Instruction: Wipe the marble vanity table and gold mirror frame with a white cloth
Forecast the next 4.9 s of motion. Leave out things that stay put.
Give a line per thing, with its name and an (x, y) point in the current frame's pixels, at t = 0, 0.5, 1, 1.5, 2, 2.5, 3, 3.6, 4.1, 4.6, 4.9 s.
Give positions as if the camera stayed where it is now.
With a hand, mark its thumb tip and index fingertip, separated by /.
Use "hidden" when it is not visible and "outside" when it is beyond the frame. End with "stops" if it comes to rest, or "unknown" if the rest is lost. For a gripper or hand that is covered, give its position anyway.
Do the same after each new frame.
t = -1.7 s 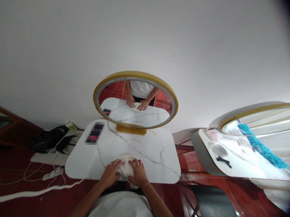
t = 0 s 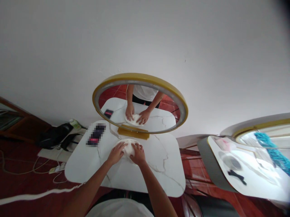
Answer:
white cloth: (129, 148) (122, 165) (111, 168) (109, 156) (112, 142) (110, 143) (107, 157) (107, 155) (109, 142) stops
left hand: (121, 152)/(127, 144) (114, 170)/(119, 161) (113, 164)/(111, 155) (111, 150)/(111, 142) (111, 139)/(113, 132) (111, 140)/(112, 133) (108, 153)/(110, 145) (108, 149)/(111, 143) (110, 138)/(113, 133) stops
right hand: (132, 156)/(133, 144) (126, 177)/(126, 159) (109, 182)/(116, 163) (107, 175)/(112, 157) (105, 159)/(111, 145) (106, 160)/(110, 147) (105, 177)/(107, 162) (107, 174)/(108, 161) (108, 159)/(110, 148) (109, 156)/(110, 145) (108, 159)/(110, 146)

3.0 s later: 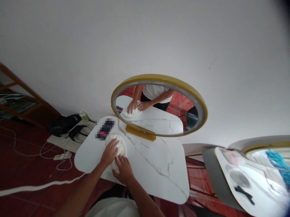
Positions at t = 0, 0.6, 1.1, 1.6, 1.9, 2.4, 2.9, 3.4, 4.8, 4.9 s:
white cloth: (116, 152) (116, 150) (119, 138) (119, 136) (119, 138) (117, 149) (116, 152) (117, 145) (116, 152) (115, 159)
left hand: (117, 148)/(120, 141) (118, 145)/(121, 139) (120, 134)/(123, 129) (120, 132)/(123, 127) (120, 134)/(123, 129) (118, 143)/(121, 138) (117, 146)/(120, 141) (119, 141)/(122, 136) (117, 148)/(120, 142) (117, 153)/(119, 146)
right hand: (113, 171)/(116, 157) (115, 169)/(117, 157) (117, 154)/(119, 144) (117, 152)/(119, 141) (116, 154)/(119, 142) (114, 169)/(118, 154) (114, 173)/(117, 157) (114, 163)/(117, 150) (115, 174)/(117, 159) (115, 181)/(116, 164)

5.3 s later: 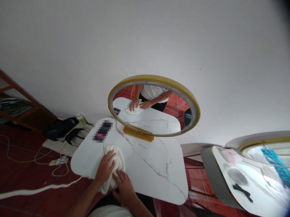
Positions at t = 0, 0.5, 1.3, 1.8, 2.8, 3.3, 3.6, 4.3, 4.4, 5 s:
white cloth: (112, 168) (115, 150) (117, 139) (117, 149) (111, 165) (95, 159) (104, 166) (116, 171) (114, 169) (95, 161)
left hand: (114, 161)/(117, 154) (116, 145)/(119, 139) (118, 134)/(121, 130) (120, 142)/(121, 138) (107, 163)/(111, 155) (92, 157)/(95, 150) (101, 163)/(104, 156) (114, 168)/(118, 161) (111, 166)/(115, 159) (93, 158)/(96, 151)
right hand: (113, 193)/(113, 174) (114, 169)/(116, 155) (115, 155)/(117, 143) (118, 162)/(123, 151) (114, 170)/(113, 157) (95, 169)/(99, 152) (107, 177)/(108, 159) (120, 180)/(120, 164) (117, 178)/(117, 162) (97, 168)/(98, 153)

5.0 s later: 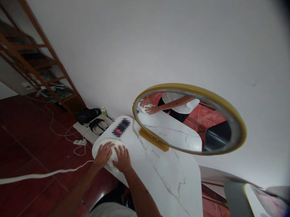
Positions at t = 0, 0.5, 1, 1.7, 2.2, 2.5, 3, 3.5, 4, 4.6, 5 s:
white cloth: (112, 154) (122, 163) (140, 173) (126, 159) (114, 149) (115, 149) (117, 153) (122, 162) (122, 160) (121, 157) (114, 150)
left hand: (111, 151)/(114, 145) (119, 158)/(123, 152) (138, 168)/(142, 162) (124, 156)/(127, 150) (113, 147)/(116, 142) (112, 146)/(115, 141) (114, 150)/(117, 145) (119, 157)/(122, 151) unknown
right hand: (113, 161)/(116, 148) (123, 174)/(127, 158) (141, 186)/(145, 169) (126, 169)/(130, 155) (114, 158)/(118, 144) (115, 157)/(118, 144) (117, 163)/(120, 148) (122, 172)/(127, 156) unknown

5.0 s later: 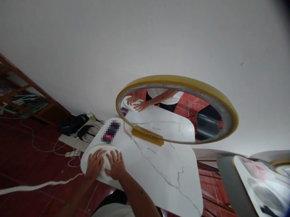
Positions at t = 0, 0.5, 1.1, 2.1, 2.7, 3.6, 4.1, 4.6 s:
white cloth: (104, 160) (101, 158) (112, 169) (198, 202) (195, 189) (193, 153) (192, 160) (196, 181)
left hand: (102, 158)/(105, 151) (99, 156)/(101, 150) (108, 166)/(109, 158) (193, 210)/(197, 197) (192, 196)/(196, 186) (192, 158)/(194, 151) (192, 165)/(192, 157) unknown
right hand: (104, 171)/(107, 154) (101, 169)/(104, 152) (113, 182)/(115, 163) outside/(201, 199) (197, 202)/(200, 187) (195, 162)/(197, 151) (198, 170)/(198, 159) (200, 195)/(201, 180)

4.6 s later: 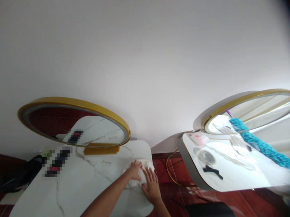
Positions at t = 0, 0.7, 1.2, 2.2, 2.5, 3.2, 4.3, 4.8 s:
white cloth: (140, 174) (137, 196) (117, 184) (114, 162) (115, 162) (110, 165) (106, 167) (106, 168)
right hand: (145, 185)/(144, 170) (140, 209)/(139, 189) (115, 197)/(120, 173) (113, 154)/(119, 148) (113, 155)/(117, 148) (109, 159)/(113, 151) (103, 167)/(104, 158) (103, 166)/(106, 157)

